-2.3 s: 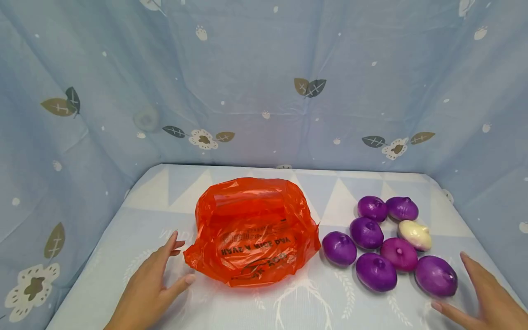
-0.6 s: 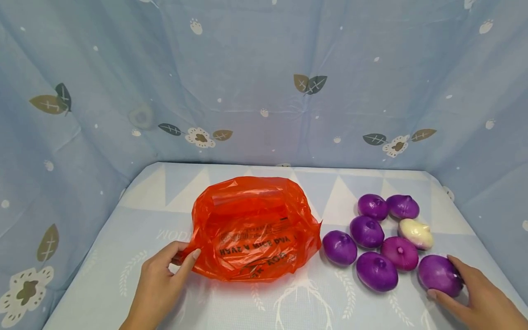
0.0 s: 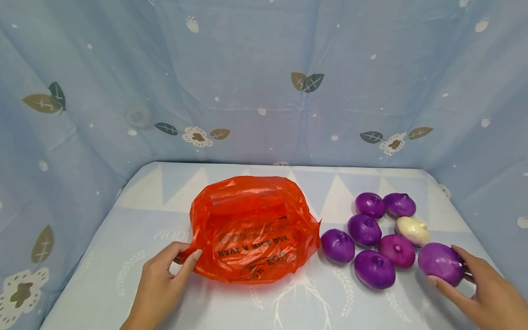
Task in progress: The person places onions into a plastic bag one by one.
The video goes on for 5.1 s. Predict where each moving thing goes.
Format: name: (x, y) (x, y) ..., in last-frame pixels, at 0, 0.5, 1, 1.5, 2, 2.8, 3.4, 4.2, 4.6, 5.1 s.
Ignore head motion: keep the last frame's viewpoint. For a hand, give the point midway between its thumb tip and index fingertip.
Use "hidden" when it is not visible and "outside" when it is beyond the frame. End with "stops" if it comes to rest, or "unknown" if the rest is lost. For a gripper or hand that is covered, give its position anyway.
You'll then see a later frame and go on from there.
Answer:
large purple onion: (441, 264) (422, 256) (399, 252) (364, 256) (316, 251) (242, 253) (222, 231) (220, 218) stops
right hand: (441, 265) (421, 257) (398, 255) (363, 257) (314, 253) (240, 254) (218, 233) (214, 219) (214, 214) (213, 215)

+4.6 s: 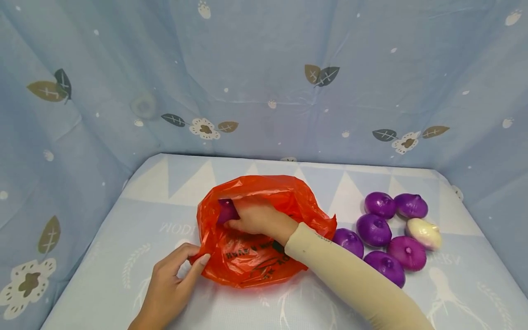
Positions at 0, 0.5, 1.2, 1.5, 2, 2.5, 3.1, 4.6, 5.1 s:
right hand: (222, 211) (220, 211) (217, 211) (218, 213) (220, 214) (228, 218) (239, 233) (328, 274) (357, 256)

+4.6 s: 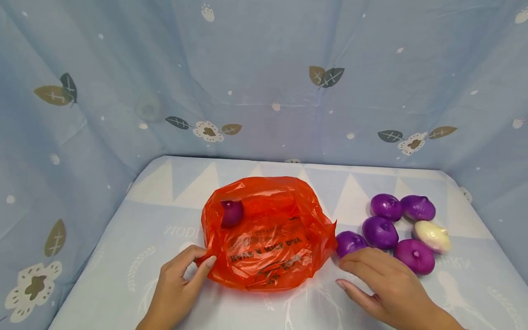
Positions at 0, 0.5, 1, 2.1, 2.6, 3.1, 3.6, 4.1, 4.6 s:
purple onion: (392, 273) (392, 273) (384, 272) (384, 277) (383, 278) (382, 278) (382, 278) (381, 275) (377, 264)
right hand: (335, 278) (364, 260) (370, 269) (378, 284) (375, 283) (373, 283) (372, 282) (371, 279) (368, 268)

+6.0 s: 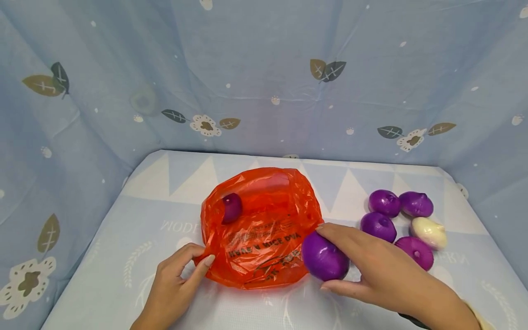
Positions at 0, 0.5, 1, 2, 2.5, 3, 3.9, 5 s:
purple onion: (325, 256) (312, 265) (283, 278) (254, 237) (252, 222) (255, 216) (257, 209) (251, 204)
right hand: (316, 259) (301, 268) (273, 280) (250, 236) (248, 223) (250, 214) (255, 210) (250, 206)

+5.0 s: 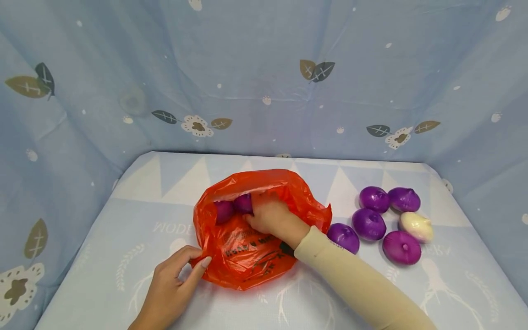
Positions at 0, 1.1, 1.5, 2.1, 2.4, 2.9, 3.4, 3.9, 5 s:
right hand: (244, 206) (247, 207) (247, 206) (248, 213) (254, 222) (278, 236) (336, 234) (345, 239) (343, 243)

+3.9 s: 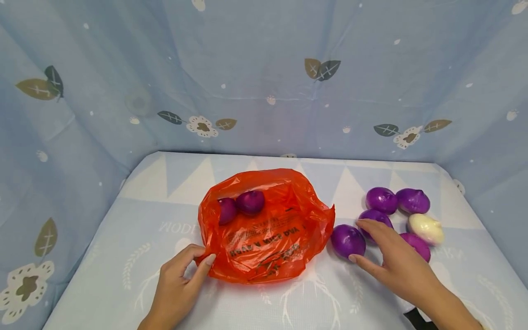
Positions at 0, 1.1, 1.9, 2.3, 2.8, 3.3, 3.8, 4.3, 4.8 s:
purple onion: (348, 242) (349, 243) (346, 243) (347, 244) (349, 245) (344, 253) (335, 257) (306, 258) (270, 241)
right hand: (351, 241) (349, 245) (345, 245) (345, 246) (348, 247) (342, 255) (332, 259) (303, 258) (266, 243)

